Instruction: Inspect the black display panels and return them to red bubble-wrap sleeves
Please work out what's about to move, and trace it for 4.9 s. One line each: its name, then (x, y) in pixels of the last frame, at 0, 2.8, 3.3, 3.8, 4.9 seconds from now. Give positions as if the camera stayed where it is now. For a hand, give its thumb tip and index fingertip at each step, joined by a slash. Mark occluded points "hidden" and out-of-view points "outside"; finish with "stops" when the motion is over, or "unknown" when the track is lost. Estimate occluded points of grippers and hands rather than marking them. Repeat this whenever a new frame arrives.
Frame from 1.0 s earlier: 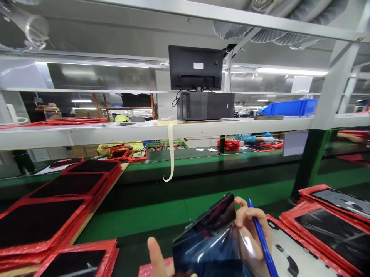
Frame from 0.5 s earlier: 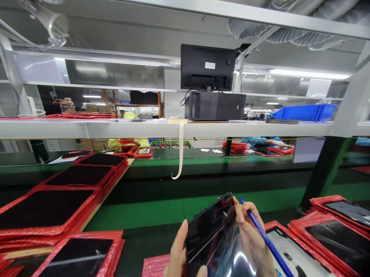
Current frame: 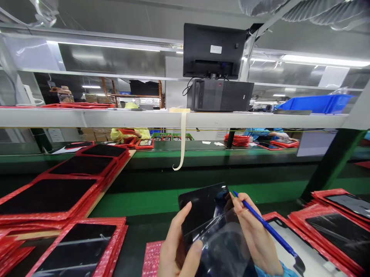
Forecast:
blue pen: (266, 225) outside outside outside outside
black display panel: (213, 235) outside outside outside outside
red bubble-wrap sleeve: (154, 260) (174, 246) (163, 237) (151, 229) (97, 223)
right hand: (237, 204)/(241, 201) outside/(190, 276) unknown

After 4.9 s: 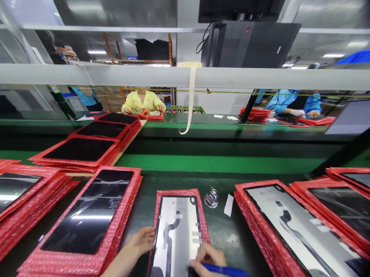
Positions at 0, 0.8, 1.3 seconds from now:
blue pen: (223, 270) (219, 258) (242, 258)
black display panel: (177, 237) (177, 240) (173, 230)
left hand: (156, 241)/(155, 232) (164, 234)/(161, 225) (166, 209)/(163, 194)
right hand: (189, 258)/(201, 269) (192, 247)/(204, 264) (220, 237)/(216, 244)

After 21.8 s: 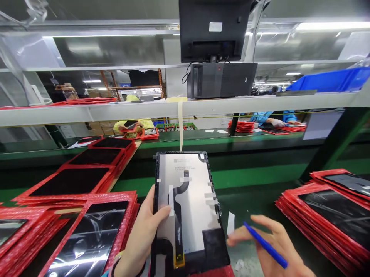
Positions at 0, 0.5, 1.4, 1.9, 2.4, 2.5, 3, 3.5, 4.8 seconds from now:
blue pen: hidden (253, 235) (254, 239) (261, 227) (264, 231) (264, 231) (263, 231) (253, 219) (238, 214)
black display panel: (186, 212) (188, 201) (183, 198) (183, 197) (189, 201) (188, 201) (187, 200) (187, 200) (193, 198)
left hand: (171, 203)/(164, 179) (178, 194)/(168, 176) (172, 192)/(157, 178) (169, 194)/(154, 180) (174, 197)/(158, 181) (174, 196)/(158, 179) (174, 193)/(162, 180) (174, 198)/(163, 182) (193, 229)/(207, 229)

